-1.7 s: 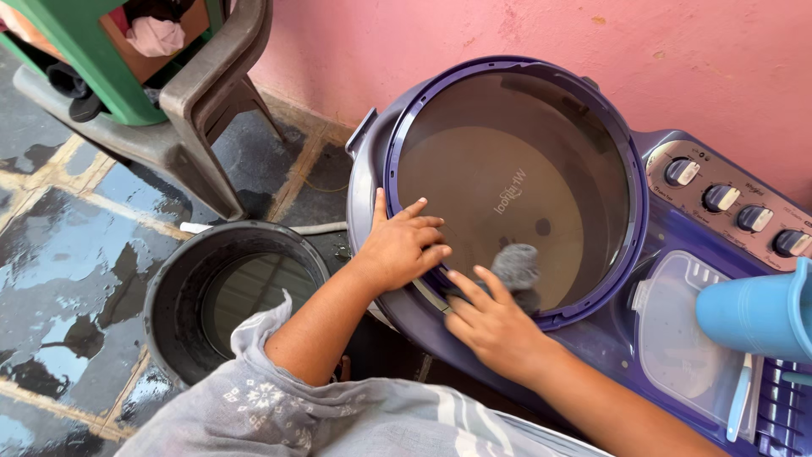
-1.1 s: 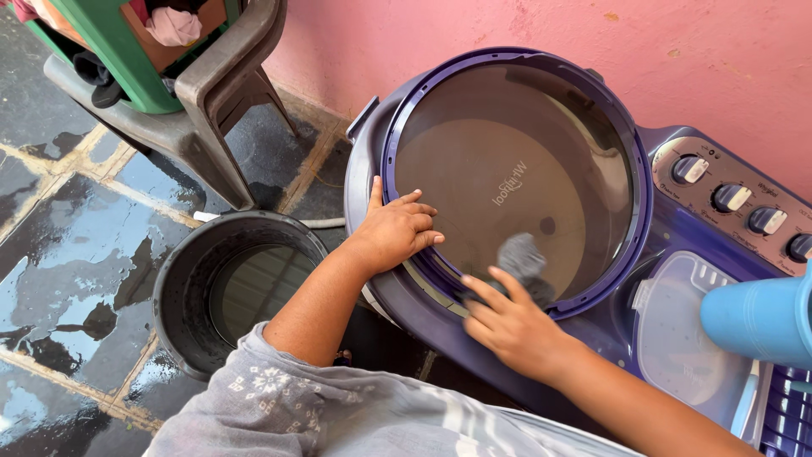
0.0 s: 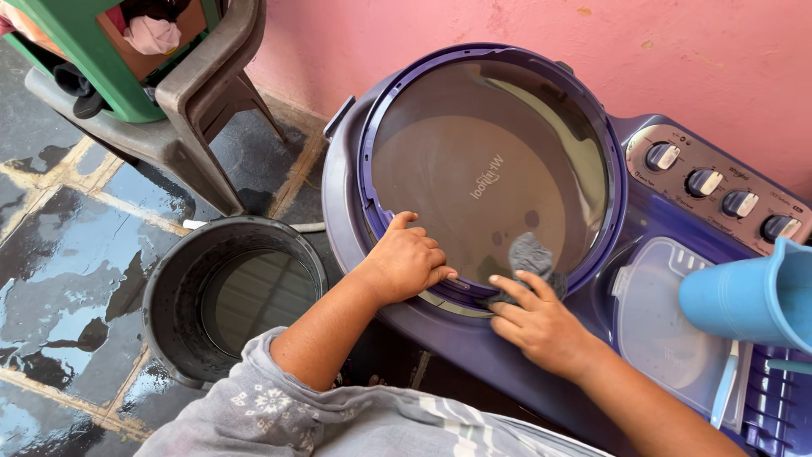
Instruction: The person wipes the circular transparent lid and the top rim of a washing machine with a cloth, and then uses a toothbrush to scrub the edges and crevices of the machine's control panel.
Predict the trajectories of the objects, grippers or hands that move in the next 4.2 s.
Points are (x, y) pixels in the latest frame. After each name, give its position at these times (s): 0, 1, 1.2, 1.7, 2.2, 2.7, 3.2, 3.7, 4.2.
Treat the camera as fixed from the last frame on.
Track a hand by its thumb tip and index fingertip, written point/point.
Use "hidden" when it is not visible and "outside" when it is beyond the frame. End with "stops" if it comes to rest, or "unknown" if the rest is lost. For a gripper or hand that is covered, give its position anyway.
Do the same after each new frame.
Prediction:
round transparent lid with purple rim: (491, 176) (498, 175) (493, 176) (496, 169) (497, 179) (494, 181) (488, 182) (487, 177) (469, 179)
dark grey cloth: (530, 263) (599, 277) (574, 299) (513, 267) (607, 314) (612, 308) (605, 289) (607, 287) (575, 296)
left hand: (454, 274)/(432, 269) (461, 274)/(441, 271) (461, 256)/(456, 249) (437, 251)/(434, 246) (448, 259)/(435, 251) (491, 297)/(477, 293) (489, 292)/(477, 290) (489, 291)/(476, 290) (507, 323)/(497, 296)
right hand: (506, 328)/(497, 320) (595, 303)/(586, 293) (585, 302)/(582, 277) (476, 300)/(480, 271) (614, 311)/(616, 297) (549, 326)/(533, 303) (548, 323)/(529, 302) (558, 318)/(539, 300) (579, 276)/(574, 263)

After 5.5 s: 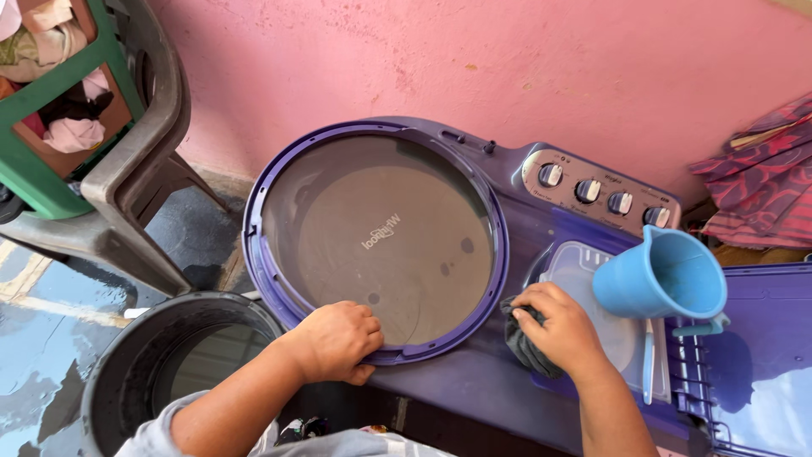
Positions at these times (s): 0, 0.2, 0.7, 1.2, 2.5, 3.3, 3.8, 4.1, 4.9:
round transparent lid with purple rim: (377, 241) (383, 240) (393, 250) (401, 248) (391, 233) (365, 226) (357, 227) stops
dark grey cloth: (524, 341) (509, 341) (493, 338) (499, 344) (448, 333) (442, 315) (444, 318) (404, 311) (373, 300)
left hand: (365, 373)/(364, 347) (389, 376)/(379, 345) (314, 281)/(245, 249) (297, 226)/(265, 178) (329, 271)/(339, 253) (303, 271)/(320, 232) (302, 276)/(319, 236) stops
right hand: (518, 315)/(519, 305) (500, 318)/(495, 308) (493, 335)/(493, 324) (453, 371)/(453, 357) (381, 355)/(380, 347) (406, 361)/(396, 353) (411, 361)/(403, 353) (373, 357)/(370, 351) (328, 342)/(316, 321)

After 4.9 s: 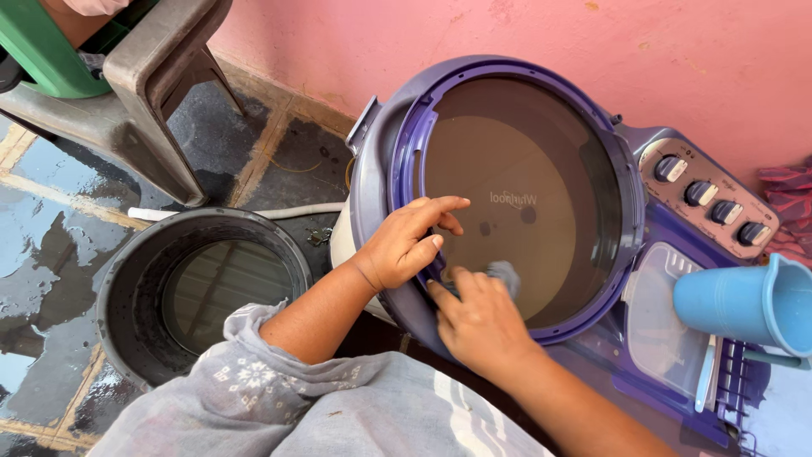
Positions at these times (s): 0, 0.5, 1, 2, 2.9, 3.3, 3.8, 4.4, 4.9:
round transparent lid with purple rim: (514, 203) (510, 196) (515, 192) (500, 187) (514, 204) stops
dark grey cloth: (500, 277) (470, 320) (533, 287) (612, 305) (629, 301) (632, 311) (621, 304) (649, 301) (644, 294)
left hand: (439, 245)/(462, 200) (441, 252)/(465, 210) (440, 250)/(464, 210) (480, 325)/(482, 313) (492, 343)/(497, 325) stops
right hand: (441, 312)/(431, 287) (475, 311)/(470, 292) (489, 328)/(485, 315) (552, 332)/(554, 324) (567, 328)/(566, 322) (582, 338)/(576, 328) (568, 337)/(565, 332) (589, 320)/(583, 314) (591, 312)/(585, 304)

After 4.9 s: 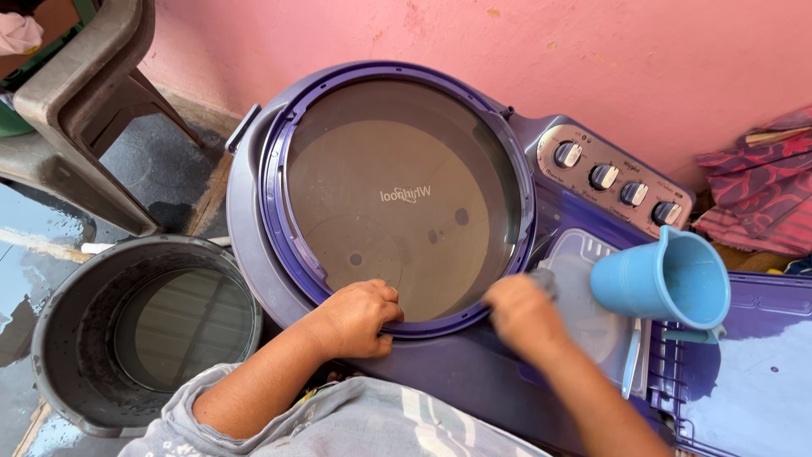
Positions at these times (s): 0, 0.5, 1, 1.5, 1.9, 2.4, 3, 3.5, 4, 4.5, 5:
round transparent lid with purple rim: (398, 202) (397, 202) (405, 213) (430, 230) (417, 213) (412, 213) (412, 209) (416, 208) (413, 209) (408, 213) (405, 209)
dark grey cloth: (542, 283) (534, 295) (534, 294) (528, 353) (533, 328) (557, 319) (560, 318) (503, 332) (488, 342) (496, 352) (566, 317)
left hand: (385, 340)/(396, 322) (380, 339)/(392, 321) (364, 347)/(374, 327) (342, 260)/(324, 256) (411, 342)/(416, 289) (419, 365)/(432, 316) (410, 364)/(429, 318) (395, 355)/(405, 329) (367, 347)/(380, 320) (359, 345)/(371, 327) (357, 341)/(370, 325)
right hand: (496, 306)/(488, 298) (484, 306)/(477, 298) (550, 256)/(559, 246) (520, 308)/(518, 309) (543, 320)/(547, 302) (500, 332)/(499, 320) (508, 336)/(501, 319) (433, 361)/(427, 352) (413, 353)/(410, 343) (487, 344)/(483, 334) (510, 325)/(506, 314)

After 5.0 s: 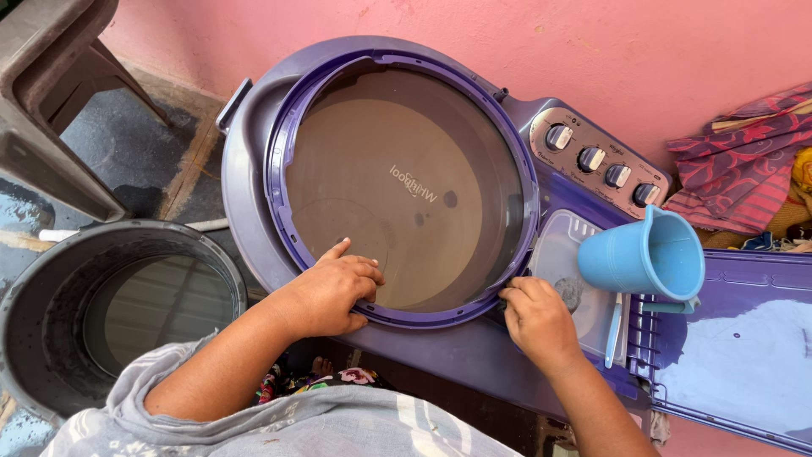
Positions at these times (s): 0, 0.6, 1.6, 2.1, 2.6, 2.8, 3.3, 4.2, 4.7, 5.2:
round transparent lid with purple rim: (402, 189) (401, 191) (400, 193) (401, 192) (398, 196) (395, 195) (381, 201) (410, 194) stops
dark grey cloth: (561, 293) (507, 313) (518, 294) (513, 275) (525, 291) (530, 302) (531, 320) (546, 318) (526, 342) (514, 351)
left hand: (356, 323)/(368, 307) (356, 321)/(370, 306) (355, 323)/(363, 308) (355, 322)/(364, 307) (372, 324)/(363, 306) (454, 306)/(438, 279) (458, 307)/(460, 284) (447, 296)/(440, 302) (452, 292)/(448, 300) (447, 294)/(446, 299)
right hand: (507, 303)/(503, 292) (442, 328)/(441, 319) (519, 266)/(526, 258) (518, 262)/(512, 254) (525, 293)/(536, 273) (545, 298)/(558, 280) (545, 319)/(562, 300) (501, 295)/(501, 288) (461, 332)/(464, 317) (449, 340)/(463, 321)

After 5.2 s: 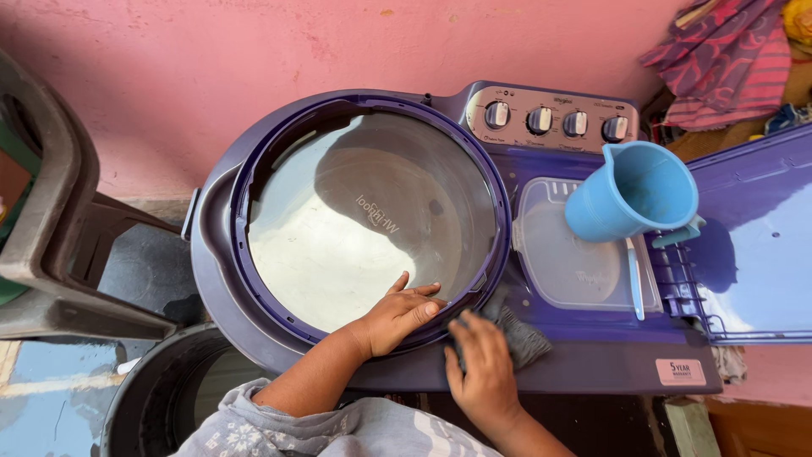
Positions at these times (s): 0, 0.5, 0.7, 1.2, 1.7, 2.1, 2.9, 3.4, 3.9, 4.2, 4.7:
round transparent lid with purple rim: (372, 225) (362, 223) (361, 221) (355, 221) (357, 218) (354, 213) (384, 228) (384, 237) (383, 233) (385, 238) (389, 235)
dark grey cloth: (518, 336) (536, 324) (514, 342) (514, 324) (538, 302) (559, 259) (518, 230) (513, 212) (516, 235) (488, 171) (499, 186)
left hand: (434, 307)/(447, 308) (430, 303)/(443, 305) (431, 303)/(444, 305) (429, 300)/(444, 304) (432, 302)/(444, 304) (437, 313)/(442, 304) (444, 348)/(450, 320) (440, 351)/(448, 327) (442, 348)/(446, 326) (441, 352)/(448, 329) (448, 350)/(453, 330)
right hand: (454, 347)/(459, 326) (477, 313)/(475, 300) (448, 340)/(449, 325) (452, 330)/(456, 320) (487, 287)/(488, 281) (501, 235)/(501, 227) (522, 224)/(523, 212) (517, 204)/(515, 197) (521, 238)/(519, 228) (488, 160)/(485, 153) (513, 177)/(504, 181)

